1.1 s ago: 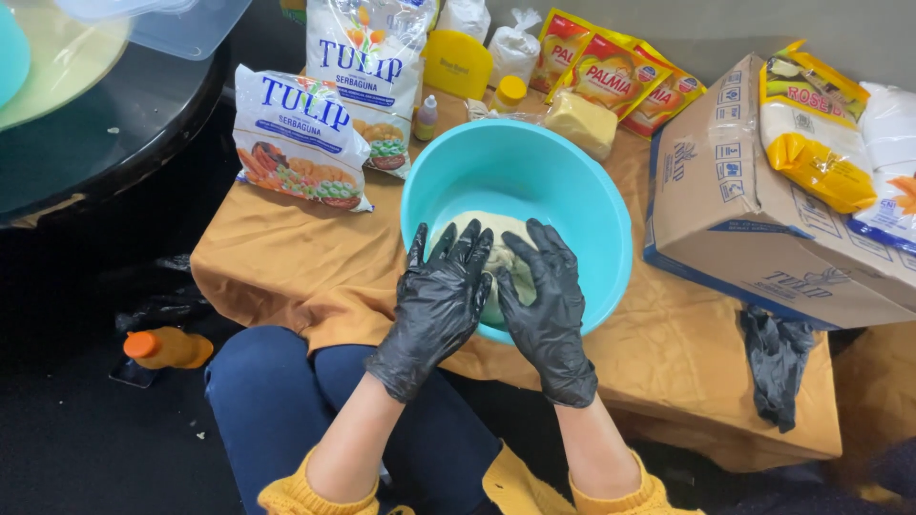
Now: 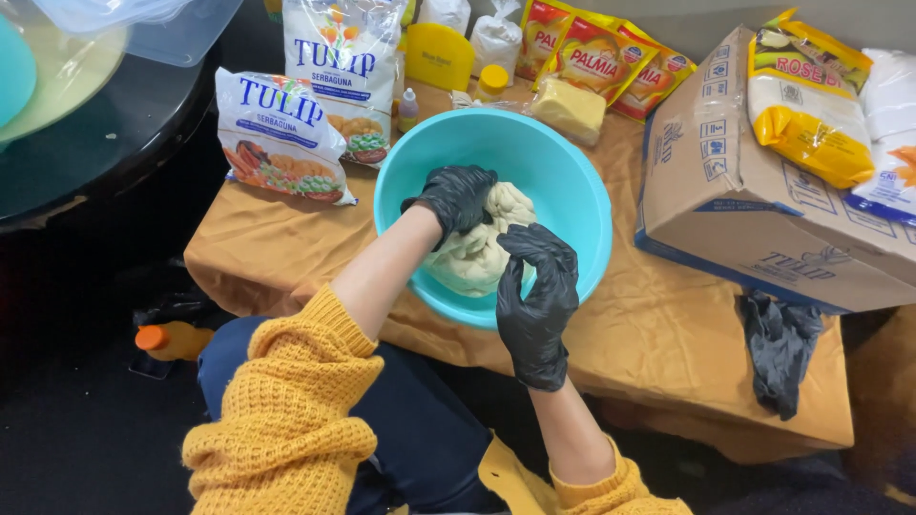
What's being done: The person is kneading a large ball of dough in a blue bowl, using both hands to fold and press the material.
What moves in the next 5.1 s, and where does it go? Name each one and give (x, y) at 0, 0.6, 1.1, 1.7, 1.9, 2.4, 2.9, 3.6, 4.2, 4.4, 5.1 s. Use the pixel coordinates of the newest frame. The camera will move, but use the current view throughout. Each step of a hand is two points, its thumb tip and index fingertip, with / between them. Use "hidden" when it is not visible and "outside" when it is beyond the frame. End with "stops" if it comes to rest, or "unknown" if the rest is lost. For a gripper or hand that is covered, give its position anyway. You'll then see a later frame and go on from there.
large ball of pale dough: (481, 243) (478, 236) (482, 232) (482, 236) (481, 237) (480, 239) (490, 240) (492, 234) (496, 201) (492, 218) (474, 217)
left hand: (492, 217)/(489, 181) (479, 253)/(441, 172) (465, 225)/(446, 190) (446, 208)/(434, 207) (447, 214)/(437, 199) (427, 222)/(453, 187) (449, 204)/(461, 204) (509, 220)/(440, 197) (525, 194)/(492, 163) (510, 235)/(492, 177) (479, 236)/(472, 170)
right hand: (518, 252)/(502, 241) (522, 257)/(499, 251) (517, 255)/(488, 247) (502, 255)/(478, 246) (498, 254)/(483, 240) (487, 238)/(542, 201) (493, 221)/(522, 208) (496, 194)/(538, 186) (529, 169)/(504, 191) (497, 216)/(516, 223) (487, 249)/(475, 169)

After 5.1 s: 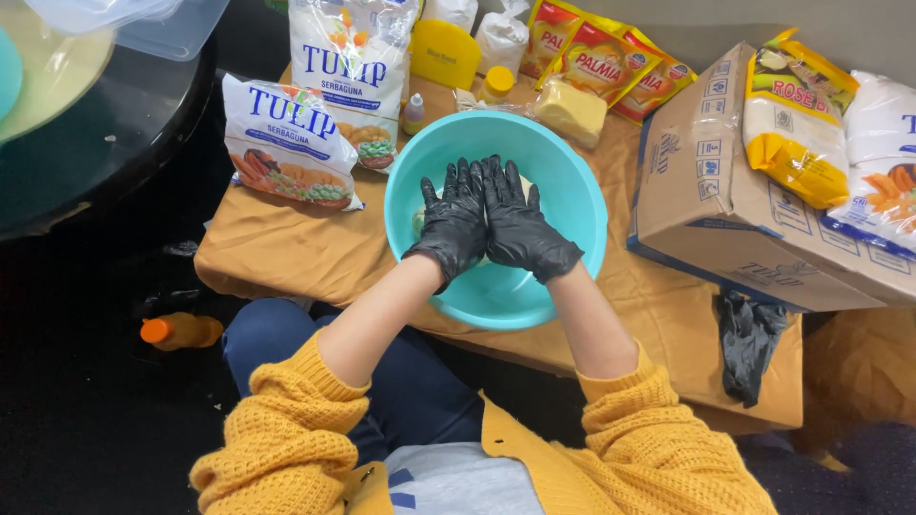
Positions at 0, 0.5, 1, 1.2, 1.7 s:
left hand: (485, 237)/(480, 173) (485, 242)/(485, 177) (460, 258)/(470, 191) (466, 263)/(469, 196) (478, 282)/(466, 194)
right hand: (493, 250)/(483, 173) (486, 274)/(482, 181) (482, 264)/(485, 192) (484, 267)/(484, 196) (472, 280)/(485, 201)

